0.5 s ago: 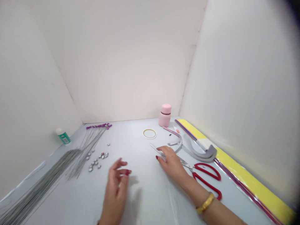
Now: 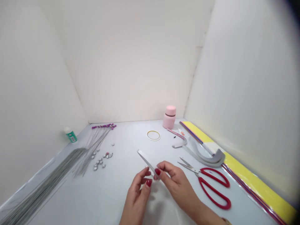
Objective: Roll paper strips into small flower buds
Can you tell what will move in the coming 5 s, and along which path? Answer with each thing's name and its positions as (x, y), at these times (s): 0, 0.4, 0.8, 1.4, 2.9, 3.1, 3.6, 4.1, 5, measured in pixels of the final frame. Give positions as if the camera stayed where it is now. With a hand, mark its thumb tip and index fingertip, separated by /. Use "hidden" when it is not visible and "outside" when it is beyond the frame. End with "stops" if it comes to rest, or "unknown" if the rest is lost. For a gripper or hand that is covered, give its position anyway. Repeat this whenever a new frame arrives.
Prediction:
white patterned paper strip: hidden hidden hidden (143, 171) (136, 192) (136, 194) (137, 184) (151, 179) (148, 188)
small bunch of white paper strips: (152, 169) (146, 178) (146, 176) (152, 160) (178, 159) stops
left hand: (150, 179)/(151, 171) (148, 180)/(149, 189) (146, 179)/(149, 187) (136, 172)/(139, 182) (134, 172)/(136, 174) (131, 171)/(133, 173) (119, 165)/(120, 168) (142, 189)/(146, 179) (148, 186)/(154, 193)
right hand: (158, 167)/(156, 175) (147, 189)/(147, 193) (149, 185)/(149, 190) (161, 166)/(161, 174) (147, 213)/(148, 216) (148, 204)/(149, 203) (155, 182)/(154, 189) (158, 179)/(154, 182) (151, 181)/(153, 182)

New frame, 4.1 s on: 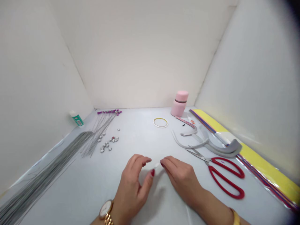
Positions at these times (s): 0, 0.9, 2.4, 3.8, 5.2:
white patterned paper strip: (158, 165) (155, 173) (157, 188) (158, 187) (160, 184)
left hand: (149, 174)/(154, 165) (156, 171)/(162, 178) (153, 169)/(152, 176) (148, 164)/(148, 168) (158, 173)/(156, 180)
right hand: (166, 166)/(161, 168) (160, 167)/(161, 168) (154, 175)/(156, 174) (160, 179)/(150, 171) (155, 174)/(161, 174)

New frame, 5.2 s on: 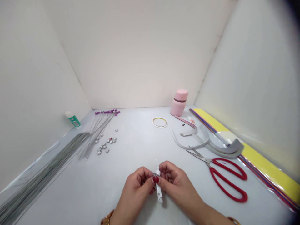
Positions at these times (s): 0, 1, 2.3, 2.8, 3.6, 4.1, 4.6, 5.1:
white patterned paper strip: (159, 187) (164, 164) (160, 160) (162, 163) stops
left hand: (156, 176)/(155, 184) (159, 182)/(161, 189) (158, 187)/(162, 195) (154, 186)/(160, 184) (161, 182)/(165, 190) (162, 180)/(160, 187) (159, 181)/(158, 188) (158, 183)/(158, 189)
right hand: (153, 177)/(160, 177) (158, 170)/(161, 181) (159, 170)/(163, 182) (158, 168)/(163, 181) (158, 170)/(163, 185) (159, 170)/(163, 184) (160, 166)/(162, 181) (159, 168)/(160, 183)

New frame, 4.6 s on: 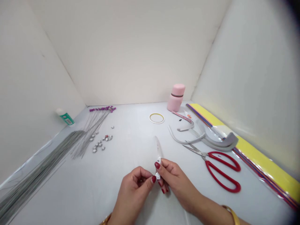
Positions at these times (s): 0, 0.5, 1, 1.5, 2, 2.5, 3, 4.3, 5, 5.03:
white patterned paper strip: (159, 159) (159, 160) (160, 159) (160, 160) (153, 160) (147, 166) (148, 170) (149, 189) (151, 175) (151, 175)
left hand: (156, 177)/(155, 184) (155, 179)/(155, 185) (152, 172)/(149, 177) (159, 175)/(156, 187) (154, 170)/(154, 178) (147, 175)/(150, 171) (150, 170)/(149, 180) (152, 171)/(151, 173) (152, 169)/(151, 180) (152, 169)/(151, 178)
right hand: (156, 162)/(159, 176) (155, 164)/(157, 178) (157, 162)/(158, 175) (156, 163)/(160, 179) (154, 166)/(158, 176) (156, 166)/(158, 175) (153, 170)/(155, 177) stops

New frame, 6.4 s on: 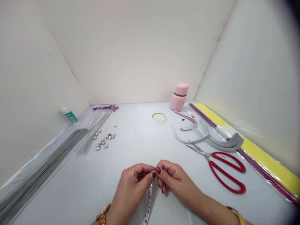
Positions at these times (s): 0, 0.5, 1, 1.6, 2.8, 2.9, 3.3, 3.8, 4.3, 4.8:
white patterned paper strip: (151, 187) (151, 188) (154, 171) (153, 170) (153, 170) (154, 172) (154, 174) (148, 171) (151, 171) (151, 171)
left hand: (155, 172)/(159, 173) (155, 171)/(156, 177) (157, 172)/(158, 171) (152, 169)/(151, 172) (153, 169)/(152, 167) (153, 170)/(155, 171) (152, 171)/(150, 166) (154, 168)/(152, 178) (151, 165)/(152, 176) (153, 168)/(154, 178)
right hand: (157, 169)/(159, 179) (156, 171)/(158, 180) (157, 166)/(159, 177) (155, 170)/(158, 180) (154, 175)/(156, 187) (153, 175)/(157, 184) (155, 178)/(161, 190) (154, 175)/(155, 184) (156, 171)/(157, 182) (154, 175)/(154, 177)

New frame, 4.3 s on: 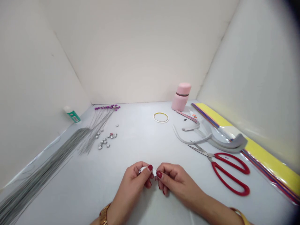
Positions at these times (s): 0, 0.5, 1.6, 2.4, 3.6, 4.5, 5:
left hand: (152, 165)/(153, 176) (154, 168)/(155, 178) (152, 168)/(154, 176) (150, 173)/(156, 168) (153, 167)/(153, 172) (154, 169)/(155, 168) (153, 168)/(152, 169)
right hand: (158, 171)/(158, 182) (156, 175)/(155, 177) (156, 171)/(158, 178) (158, 170)/(157, 175) (157, 173)/(157, 180) stops

